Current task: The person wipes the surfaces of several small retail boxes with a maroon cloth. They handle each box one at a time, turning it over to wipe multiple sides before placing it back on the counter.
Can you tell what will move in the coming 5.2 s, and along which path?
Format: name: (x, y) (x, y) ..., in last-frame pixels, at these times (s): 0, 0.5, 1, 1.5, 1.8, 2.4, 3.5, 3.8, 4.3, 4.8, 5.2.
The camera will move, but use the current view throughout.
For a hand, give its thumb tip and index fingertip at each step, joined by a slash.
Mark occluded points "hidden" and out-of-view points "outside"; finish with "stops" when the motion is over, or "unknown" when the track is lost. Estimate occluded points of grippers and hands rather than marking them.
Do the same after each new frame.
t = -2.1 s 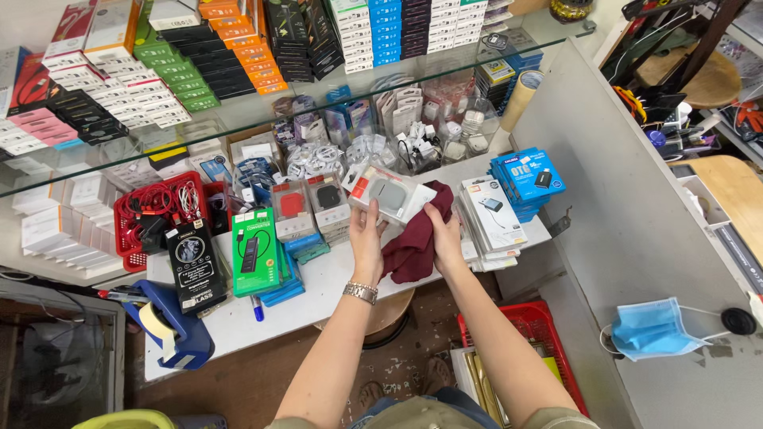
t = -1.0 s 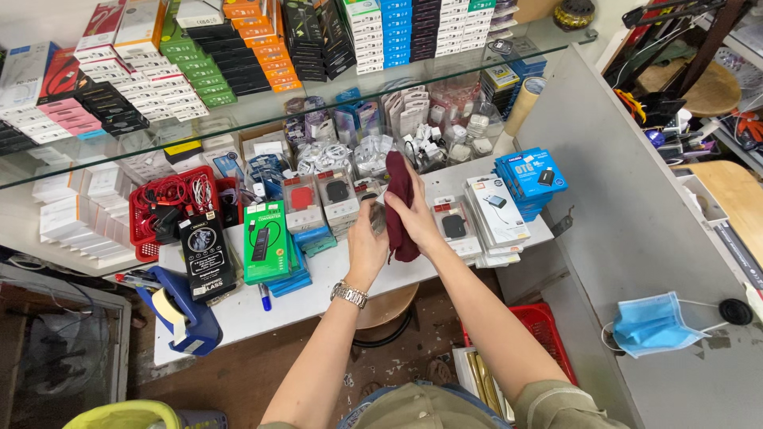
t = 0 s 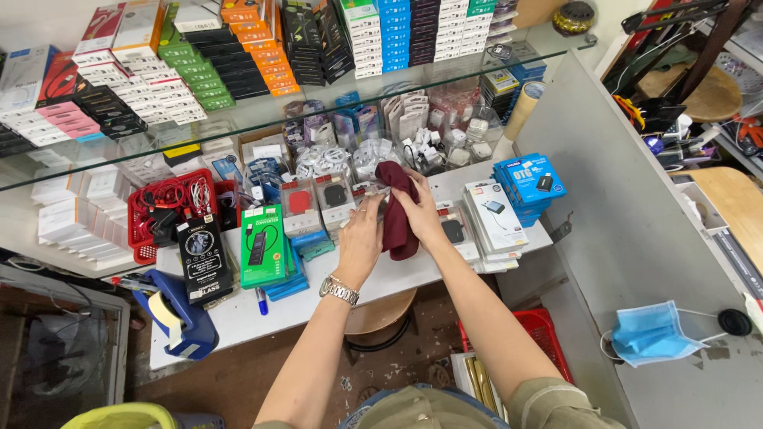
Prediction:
maroon cloth: (398, 214) (423, 201) (428, 233) (407, 218) (406, 229) (397, 200) (406, 237) (362, 194) (384, 234) (405, 226) (394, 231)
clear box with gray earbud case: (379, 209) (394, 204) (378, 181) (367, 183) (375, 189) (383, 222) (352, 207) (363, 214) (349, 207) (381, 215) (357, 190)
left hand: (377, 225)/(379, 195) (387, 223)/(375, 198) (361, 194)/(347, 176) (355, 194)/(338, 185) (354, 189)/(347, 180) (362, 187)/(384, 193) (334, 180)/(320, 177) (351, 193)/(367, 179) (308, 188)/(332, 176) (356, 181)/(388, 183) (320, 169)/(337, 164)
right hand: (395, 190)/(396, 175) (435, 167)/(421, 172) (436, 198)/(432, 202) (408, 197)/(415, 182) (409, 196)/(408, 186) (394, 182)/(398, 160) (391, 207)/(395, 191) (358, 199)/(369, 157) (382, 203)/(379, 195) (406, 173)/(404, 164) (404, 192)/(400, 192)

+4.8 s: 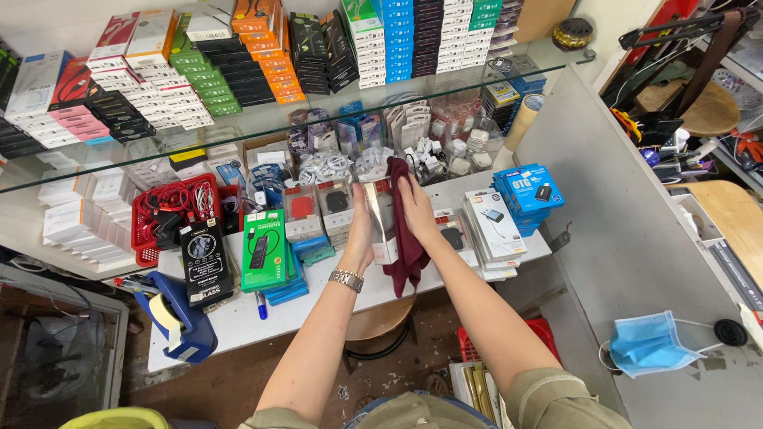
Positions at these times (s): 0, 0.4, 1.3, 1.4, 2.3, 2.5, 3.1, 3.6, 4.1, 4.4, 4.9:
maroon cloth: (404, 232) (393, 237) (423, 217) (432, 224) (502, 224) (455, 220) (392, 254) (396, 232) (398, 198) (424, 212) (409, 214)
clear box with gray earbud case: (380, 220) (357, 195) (384, 198) (389, 200) (455, 225) (457, 227) (462, 232) stops
clear box with black earbud case: (372, 210) (372, 210) (372, 210) (372, 210) (372, 210) (372, 210) (372, 210) (382, 194) (382, 187) (387, 202) (384, 208)
left hand: (357, 187)/(388, 190) (322, 175)/(338, 171) (335, 180)/(358, 168) (353, 174)/(379, 171) (446, 215)/(434, 212) (405, 215)/(390, 221) (370, 247)/(369, 244) (372, 216)/(369, 216) (383, 207)/(372, 195) (383, 223)/(368, 208) (379, 233)/(363, 204)
right hand: (405, 180)/(404, 172) (404, 199)/(400, 198) (420, 182)/(423, 177) (425, 183)/(431, 171) (511, 174)/(500, 177) (462, 171)/(451, 176) (387, 229)/(400, 218) (392, 209)/(413, 203) (390, 203)/(400, 179) (423, 176)/(428, 165) (424, 176)/(416, 172)

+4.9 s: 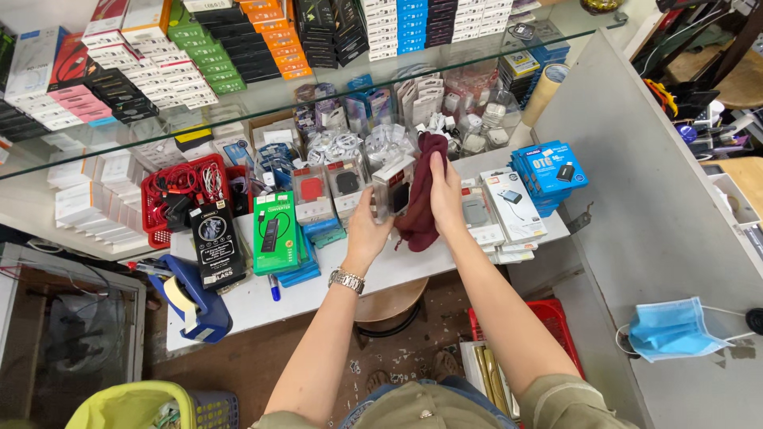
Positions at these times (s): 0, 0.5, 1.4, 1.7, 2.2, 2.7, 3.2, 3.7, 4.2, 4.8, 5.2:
maroon cloth: (421, 197) (416, 206) (429, 209) (418, 213) (406, 183) (415, 228) (400, 213) (395, 195) (411, 212) (412, 240) (386, 213)
clear box with black earbud case: (395, 191) (394, 204) (384, 200) (390, 190) (374, 170) (383, 184) (366, 186) (378, 205) (375, 201) (360, 195) (363, 201)
left hand: (390, 217)/(373, 188) (395, 227)/(386, 201) (379, 225)/(365, 199) (386, 214)/(372, 187) (393, 204)/(371, 185) (367, 184)/(370, 172) (347, 168)/(375, 165) (357, 180)/(381, 177) (357, 179)/(359, 179) (344, 175)/(367, 177) (344, 187)/(370, 184)
right hand: (436, 157)/(427, 153) (418, 170)/(422, 152) (425, 173)/(419, 163) (422, 167)/(410, 171) (403, 177)/(415, 154) (412, 192)/(412, 179) (381, 189)/(382, 158) (388, 172)/(393, 148) (395, 174)/(390, 181) (387, 204)/(405, 190) (375, 202)/(378, 179)

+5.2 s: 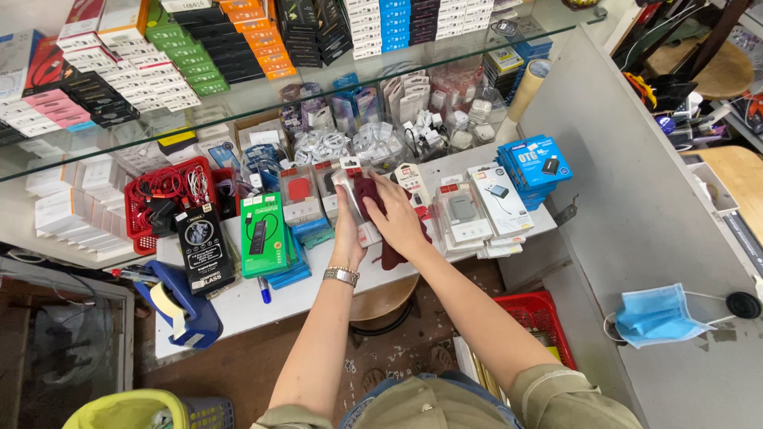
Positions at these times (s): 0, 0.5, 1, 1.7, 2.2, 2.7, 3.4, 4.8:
maroon cloth: (378, 214) (491, 230) (468, 203) (375, 218) (382, 215) (358, 193) (373, 198) (391, 219)
clear box with black earbud case: (355, 203) (425, 198) (443, 203) (468, 211) stops
clear box with black earbud case: (327, 185) (327, 185) (327, 185) (327, 185) (352, 177) (344, 203) (357, 220) (372, 201)
left hand: (335, 189)/(362, 185) (412, 184)/(415, 188) (432, 168)/(439, 171) (329, 213)/(323, 211) (332, 200)/(337, 201) (309, 185)/(331, 172) (325, 191)/(355, 185) (381, 211)/(364, 184)
right hand: (366, 204)/(369, 181) (500, 177)/(488, 180) (481, 155)/(471, 161) (372, 182)/(373, 182) (377, 187)/(378, 182) (358, 187)/(362, 162) (363, 212)/(354, 185) (383, 180)/(385, 176)

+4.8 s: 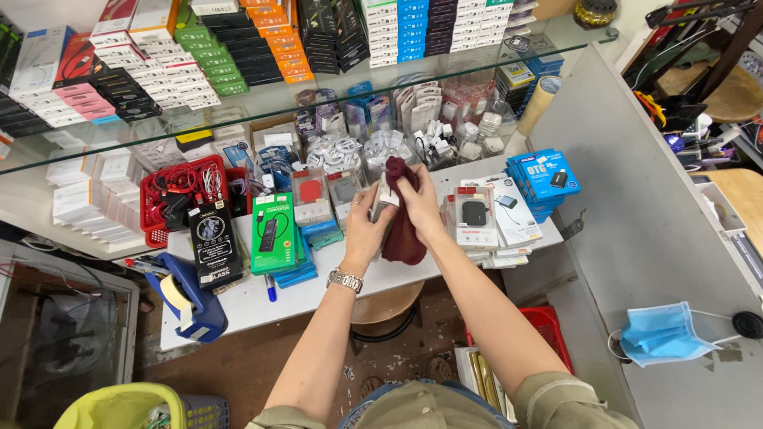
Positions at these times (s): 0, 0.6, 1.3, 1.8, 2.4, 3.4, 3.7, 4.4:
maroon cloth: (402, 218) (402, 231) (395, 215) (379, 190) (391, 206) (400, 236) (397, 219) (387, 215)
clear box with black earbud case: (384, 200) (376, 214) (368, 197) (380, 218) (378, 206) (364, 196) (389, 232) (371, 209)
left hand: (393, 209)/(378, 183) (397, 228)/(367, 190) (371, 186)/(363, 179) (355, 187)/(367, 173) (344, 181)/(369, 172) (370, 176)/(334, 171) (372, 191)/(381, 188) (342, 179)/(365, 173)
right hand: (396, 179)/(398, 176) (391, 194)/(388, 178) (393, 183)/(389, 179) (368, 191)/(367, 161) (389, 202)/(387, 171) (401, 210)/(401, 205) (396, 186)/(403, 162) (383, 204)/(383, 184)

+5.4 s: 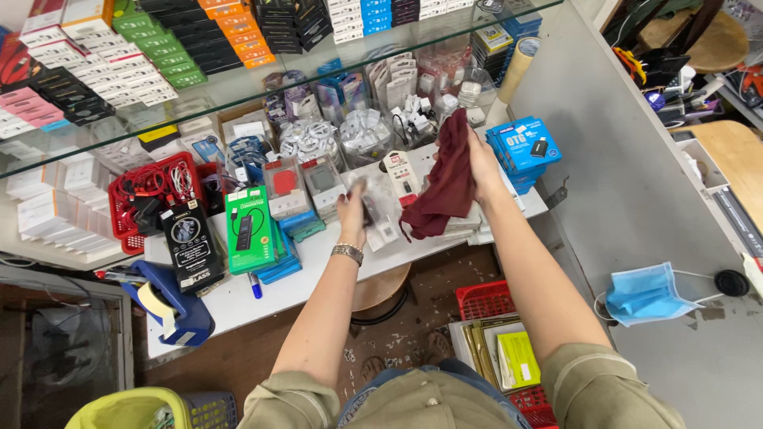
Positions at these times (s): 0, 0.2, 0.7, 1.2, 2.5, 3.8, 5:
maroon cloth: (444, 181) (467, 198) (422, 200) (364, 216) (324, 233) (420, 263) (391, 249)
clear box with black earbud case: (373, 214) (399, 226) hidden hidden (385, 244) hidden hidden
clear box with red earbud case: (285, 186) (285, 186) (285, 186) (284, 184) (306, 205) (363, 234) (382, 262)
left hand: (359, 182)/(354, 189) (409, 201)/(373, 209) (388, 176)/(397, 176) (313, 192)/(275, 183) (293, 201)/(323, 190) (319, 228)/(349, 216) (368, 238)/(382, 226)
right hand: (469, 128)/(448, 136) (483, 137)/(472, 137) (434, 144)/(426, 148) (369, 200)/(374, 181) (329, 237)/(342, 213) (416, 251)/(425, 226) (387, 225)/(395, 201)

